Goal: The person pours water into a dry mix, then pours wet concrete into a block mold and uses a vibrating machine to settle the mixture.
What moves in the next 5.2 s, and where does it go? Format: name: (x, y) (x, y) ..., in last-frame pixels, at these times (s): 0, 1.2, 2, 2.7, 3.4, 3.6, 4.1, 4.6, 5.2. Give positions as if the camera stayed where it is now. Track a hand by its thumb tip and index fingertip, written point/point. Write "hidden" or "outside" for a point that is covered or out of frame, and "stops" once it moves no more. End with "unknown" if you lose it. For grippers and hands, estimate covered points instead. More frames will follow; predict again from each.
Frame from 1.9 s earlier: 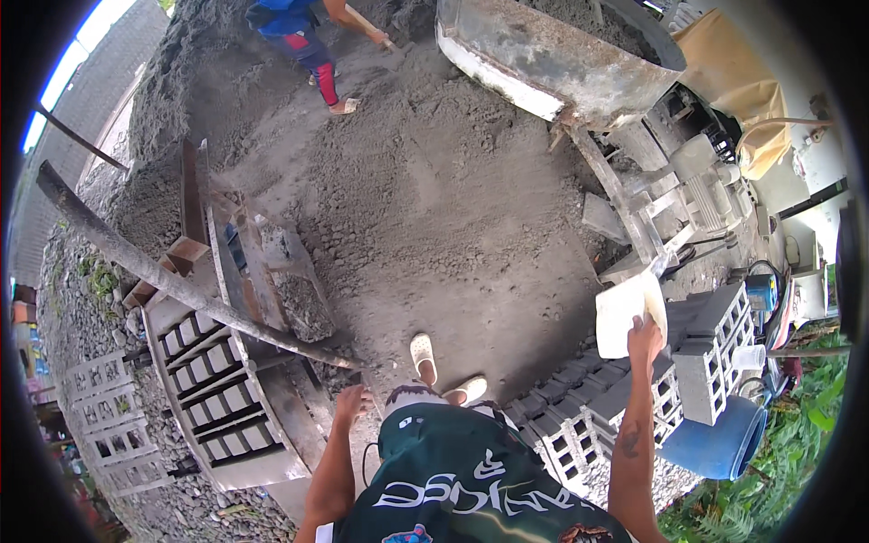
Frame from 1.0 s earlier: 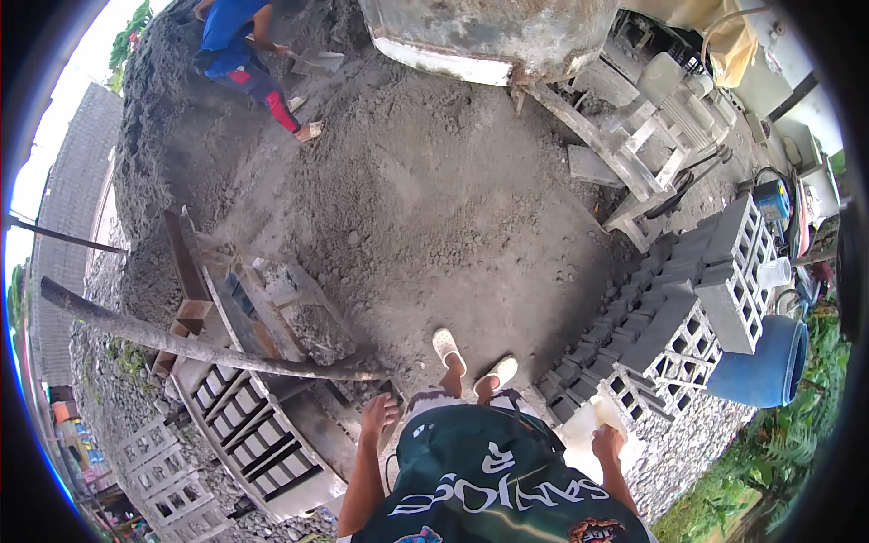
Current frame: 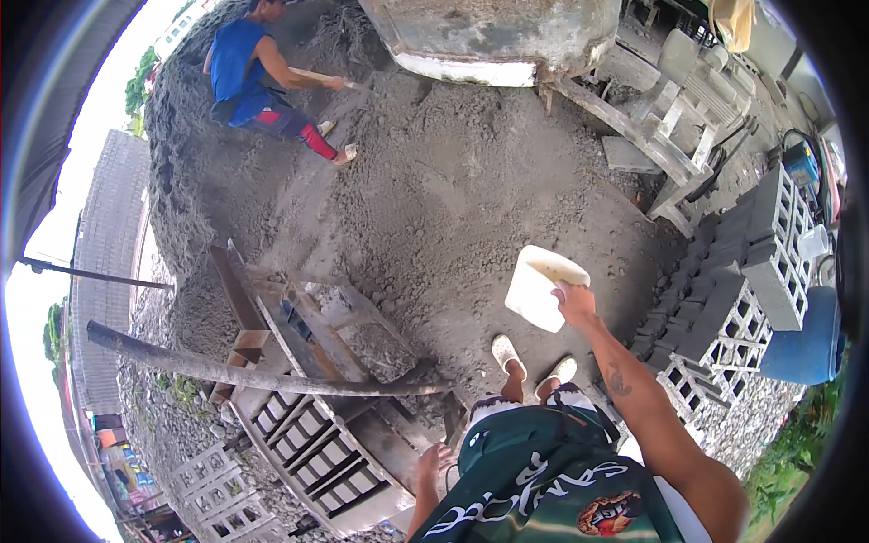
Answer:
white plastic water scoop: (545, 286) (623, 298) (670, 368) (546, 307) (606, 330) (522, 290) (550, 325) (707, 381) (808, 329)
left hand: (436, 443)/(442, 443) (434, 428)/(440, 428) (462, 423)/(468, 421) (467, 438)/(473, 436) (455, 411)/(463, 409) (450, 421)/(458, 418) (445, 417)/(451, 421) (447, 287)/(448, 288) (515, 311)/(512, 319)
right hand: (553, 293)/(557, 290) (633, 311)/(636, 308) (657, 352)/(663, 347) (570, 312)/(569, 307) (607, 322)/(604, 321) (539, 297)/(535, 298) (572, 331)/(565, 329) (712, 400)/(712, 397) (820, 338)/(818, 344)

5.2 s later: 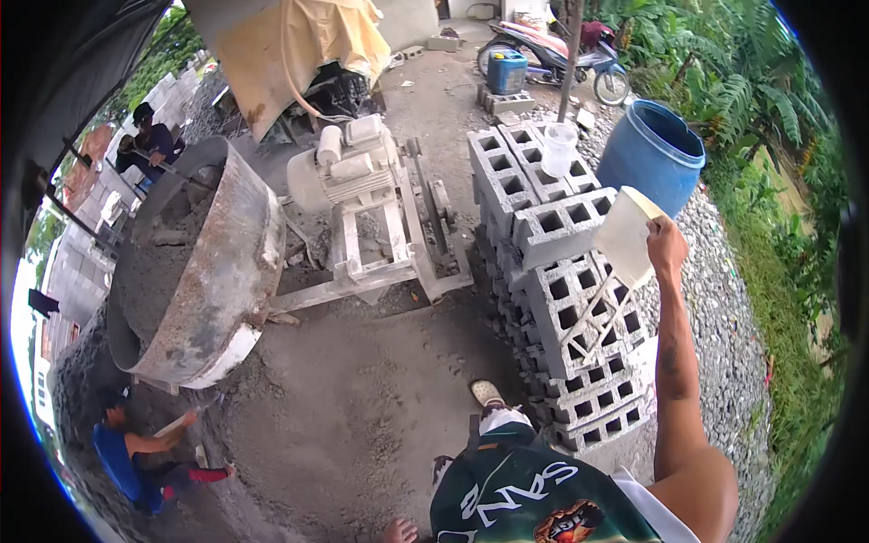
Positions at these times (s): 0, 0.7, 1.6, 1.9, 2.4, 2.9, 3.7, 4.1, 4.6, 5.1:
white plastic water scoop: (629, 236) (600, 187) hidden hidden hidden hidden hidden hidden hidden hidden
left hand: (395, 512)/(402, 512) (441, 513)/(448, 511) (502, 541)/(505, 533) (586, 523)/(584, 516) (646, 485)/(643, 478) outside unknown
right hand: (651, 222)/(656, 224) (596, 168)/(599, 164) (379, 283)/(378, 276) (409, 398)/(412, 387) outside outside outside outside outside outside

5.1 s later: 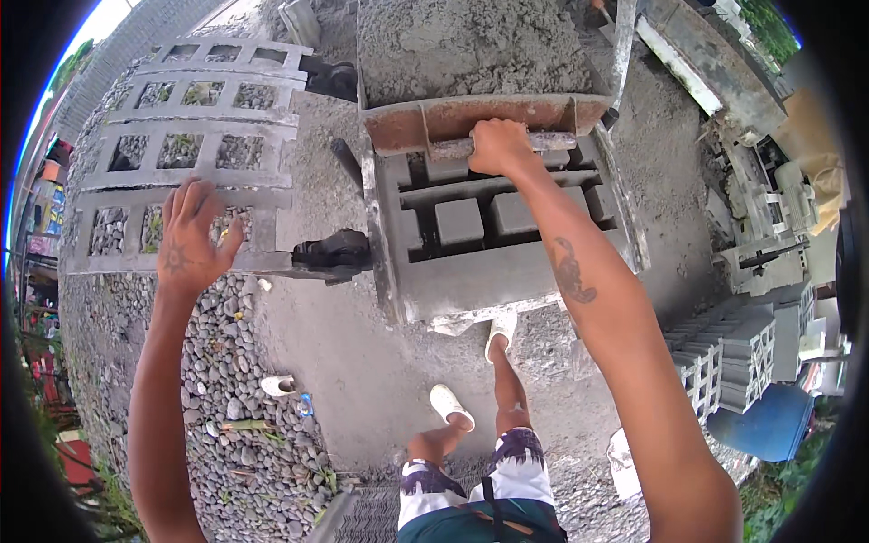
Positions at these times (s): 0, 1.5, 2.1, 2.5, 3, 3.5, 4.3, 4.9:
metal concrete feed box with handle: (478, 61) (492, 73) (489, 69) (479, 89) stops
left hand: (232, 223)/(218, 210) (231, 231)/(218, 231) (473, 206)/(464, 206) (466, 194)/(449, 210) (470, 204)/(454, 224) (475, 195)/(461, 213) (468, 191)/(452, 213) (475, 187)/(460, 211)
right hand: (483, 154)/(485, 147) (492, 253)/(495, 218) (809, 219)/(807, 219) (528, 205)/(528, 193) (504, 195)/(516, 208) (510, 182)/(524, 198) (505, 185)/(520, 206) (507, 183)/(523, 206)

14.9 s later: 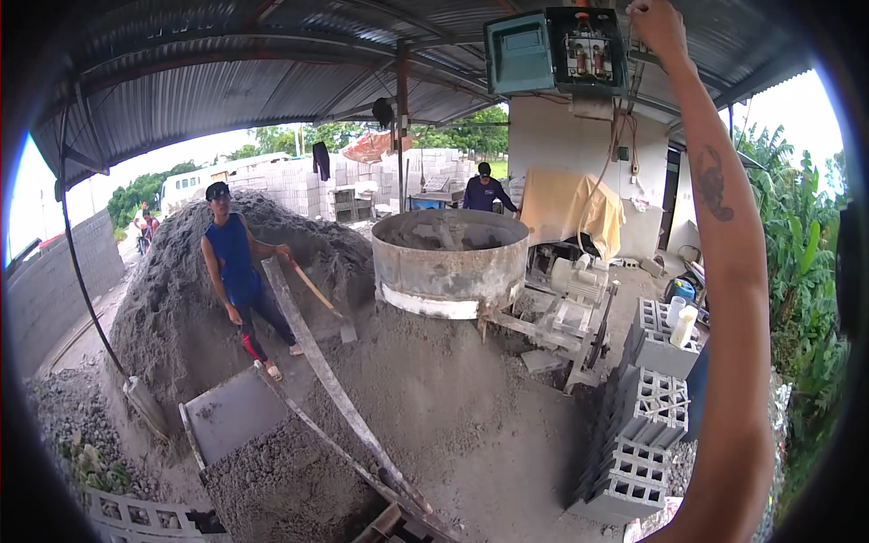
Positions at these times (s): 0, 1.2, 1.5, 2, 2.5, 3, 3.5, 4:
metal concrete feed box with handle: (296, 491) (315, 538) outside (296, 525) (283, 498) outside (300, 527) (274, 485)
left hand: outside outside outside outside outside outside outside (303, 529)/outside
right hand: (633, 9)/(639, 17) outside outside outside (325, 540)/(337, 541) outside outside (315, 528)/(324, 529)

